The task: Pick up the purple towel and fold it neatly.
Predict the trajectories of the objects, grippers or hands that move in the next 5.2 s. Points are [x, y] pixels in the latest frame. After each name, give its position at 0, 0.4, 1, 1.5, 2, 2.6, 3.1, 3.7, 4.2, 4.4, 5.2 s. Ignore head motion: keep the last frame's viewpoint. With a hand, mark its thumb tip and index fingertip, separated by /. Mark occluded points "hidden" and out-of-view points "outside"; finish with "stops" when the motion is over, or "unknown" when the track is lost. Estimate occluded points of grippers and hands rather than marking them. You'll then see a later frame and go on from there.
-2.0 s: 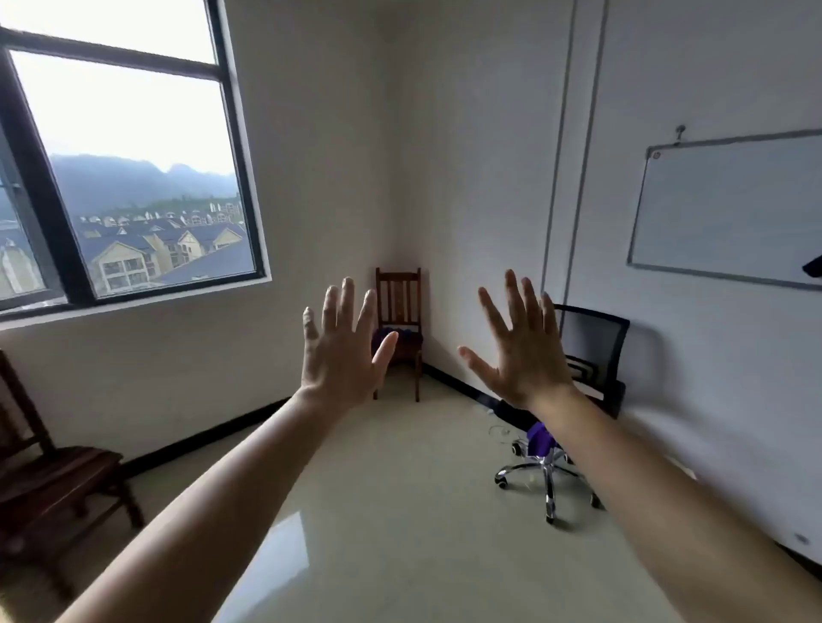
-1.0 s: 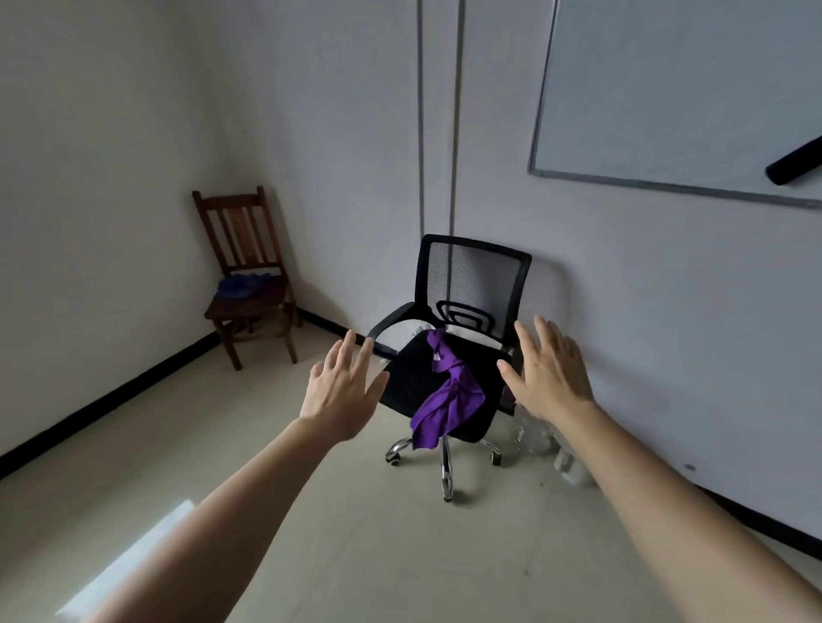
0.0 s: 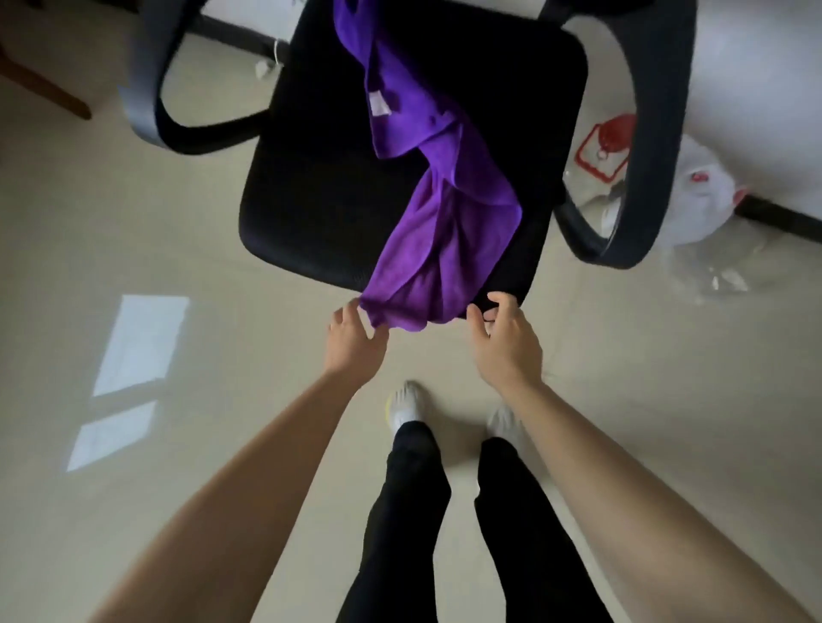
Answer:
purple towel: [443, 193] [441, 215] [398, 286] [174, 485] outside outside outside outside hidden hidden [258, 293]
left hand: [384, 327]/[357, 306] [369, 324]/[370, 332] [220, 394]/[238, 395] unknown
right hand: [472, 308]/[491, 299] [456, 318]/[457, 325] [548, 319]/[543, 329] outside/[289, 469] unknown

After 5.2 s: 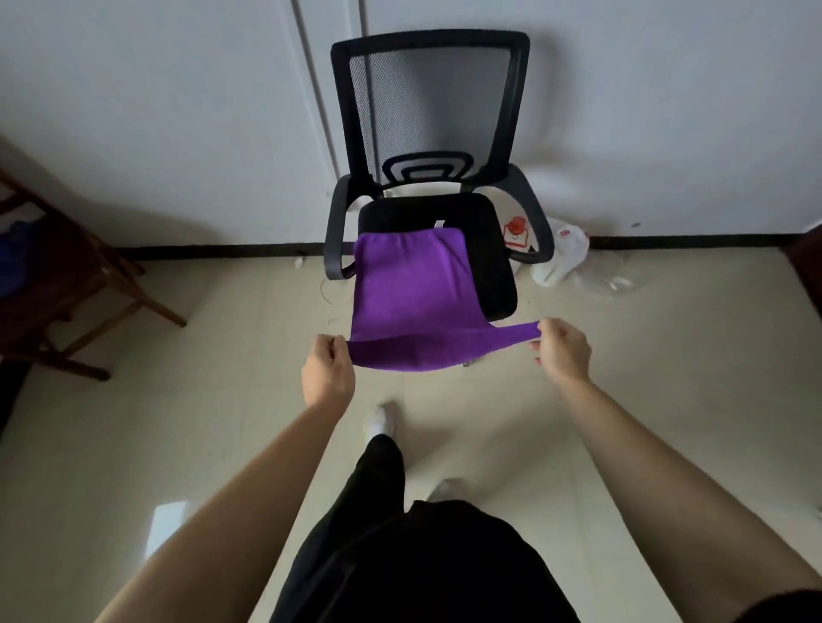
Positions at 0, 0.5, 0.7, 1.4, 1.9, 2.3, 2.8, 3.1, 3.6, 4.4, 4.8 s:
purple towel: [417, 302] [420, 290] [418, 274] [416, 275] [413, 277] [420, 264] [454, 159] [441, 245] [440, 289] [431, 274] [428, 269]
left hand: [335, 340]/[342, 353] [337, 314]/[344, 322] [344, 265]/[349, 274] [363, 246]/[352, 239] [367, 250]/[369, 232] [374, 223]/[374, 219] [392, 162]/[385, 159] [384, 290]/[390, 284] [386, 347]/[388, 344] [369, 256]/[365, 251] [382, 250]/[370, 242]
right hand: [546, 328]/[529, 335] [528, 307]/[518, 304] [513, 263]/[504, 260] [462, 229]/[465, 233] [448, 242]/[450, 235] [466, 217]/[466, 214] [520, 150]/[524, 144] [512, 272]/[510, 268] [509, 333]/[504, 333] [480, 239]/[484, 241] [467, 248]/[480, 233]

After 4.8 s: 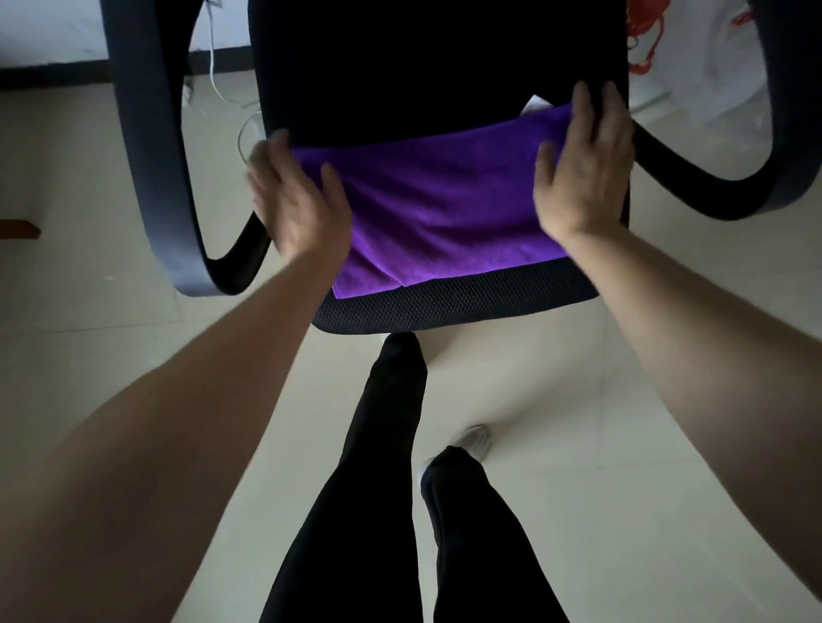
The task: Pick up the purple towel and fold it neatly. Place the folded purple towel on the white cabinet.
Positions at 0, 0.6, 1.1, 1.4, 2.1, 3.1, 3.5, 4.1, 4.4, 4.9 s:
purple towel: [443, 203] [445, 203] [445, 203] [445, 203] [471, 198] [382, 209] [380, 219] [407, 237] [426, 236] outside
left hand: [325, 172]/[288, 140] [360, 266]/[300, 250] [351, 275]/[310, 256] [423, 208]/[400, 152] [480, 280]/[470, 158] [264, 231]/[302, 235] [312, 221]/[324, 248] [368, 239]/[356, 248] [376, 249]/[373, 241] outside
right hand: [546, 144]/[584, 91] [505, 208]/[547, 155] [533, 221]/[578, 181] [493, 201]/[528, 139] [555, 187]/[566, 209] [304, 254]/[319, 232] [465, 192]/[473, 197] [460, 214]/[463, 235] [483, 220]/[476, 226] outside

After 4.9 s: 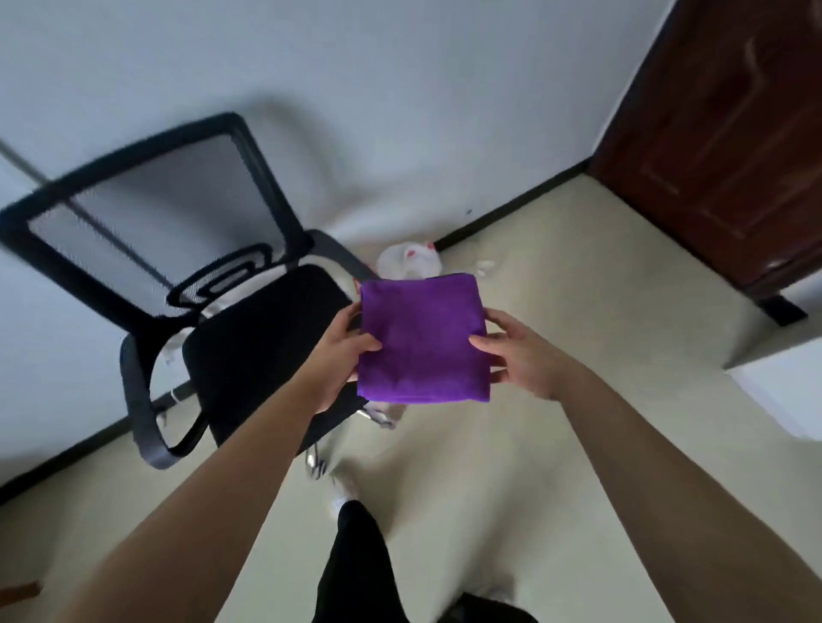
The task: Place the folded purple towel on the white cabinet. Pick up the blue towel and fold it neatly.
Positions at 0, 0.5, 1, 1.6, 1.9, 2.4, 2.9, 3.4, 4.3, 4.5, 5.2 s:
purple towel: [423, 339] outside outside outside outside outside outside outside outside hidden hidden
left hand: [380, 349]/[373, 306] outside outside outside outside outside outside outside outside unknown
right hand: [471, 343]/[467, 317] outside outside outside outside outside outside outside unknown

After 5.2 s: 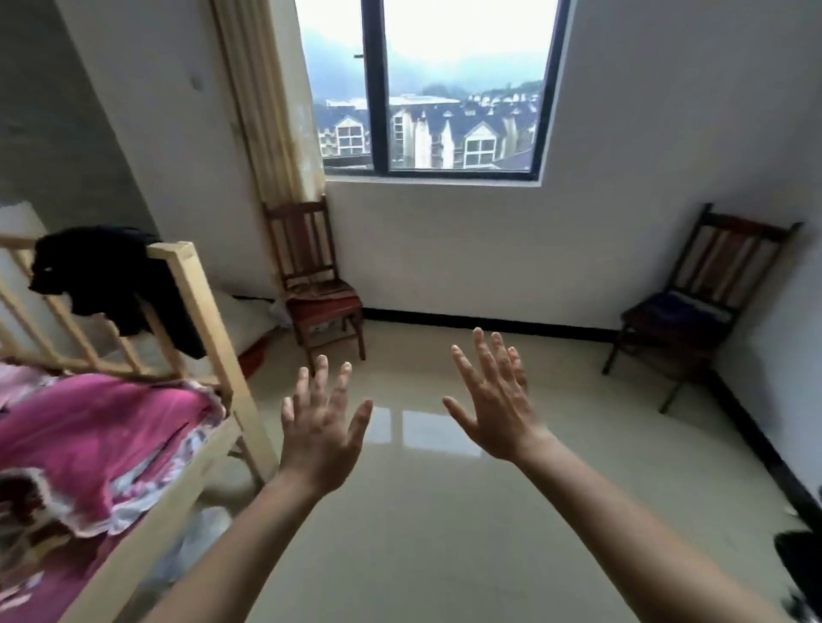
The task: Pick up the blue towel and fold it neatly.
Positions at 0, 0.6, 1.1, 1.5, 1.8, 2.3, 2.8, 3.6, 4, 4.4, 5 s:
left hand: [364, 402]/[345, 363] [655, 300]/[645, 277] [683, 219]/[676, 201] [708, 185]/[704, 170] [730, 196]/[728, 185] [719, 214]/[714, 208] [682, 263]/[677, 267] [653, 308]/[651, 303] [665, 307]/[658, 311] [671, 300]/[664, 303] [656, 301]/[657, 300]
right hand: [448, 400]/[459, 349] [715, 330]/[743, 309] [724, 247]/[742, 226] [753, 206]/[776, 188] [765, 213]/[786, 199] [748, 222]/[756, 214] [700, 281]/[706, 279] [697, 324]/[696, 333] [697, 328]/[697, 336] [715, 312]/[713, 317] [729, 318]/[729, 319]

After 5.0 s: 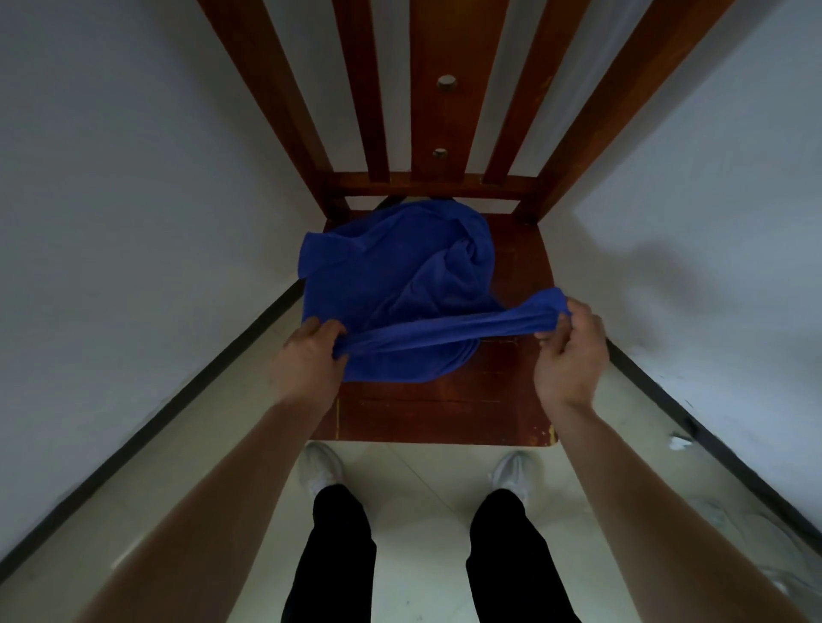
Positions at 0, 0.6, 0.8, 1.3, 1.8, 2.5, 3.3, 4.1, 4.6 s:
blue towel: [405, 293] [400, 259] [394, 160] hidden hidden hidden outside [433, 489] [426, 376]
left hand: [343, 352]/[341, 334] [181, 252]/[192, 232] unknown
right hand: [565, 319]/[557, 303] outside/[759, 122] unknown

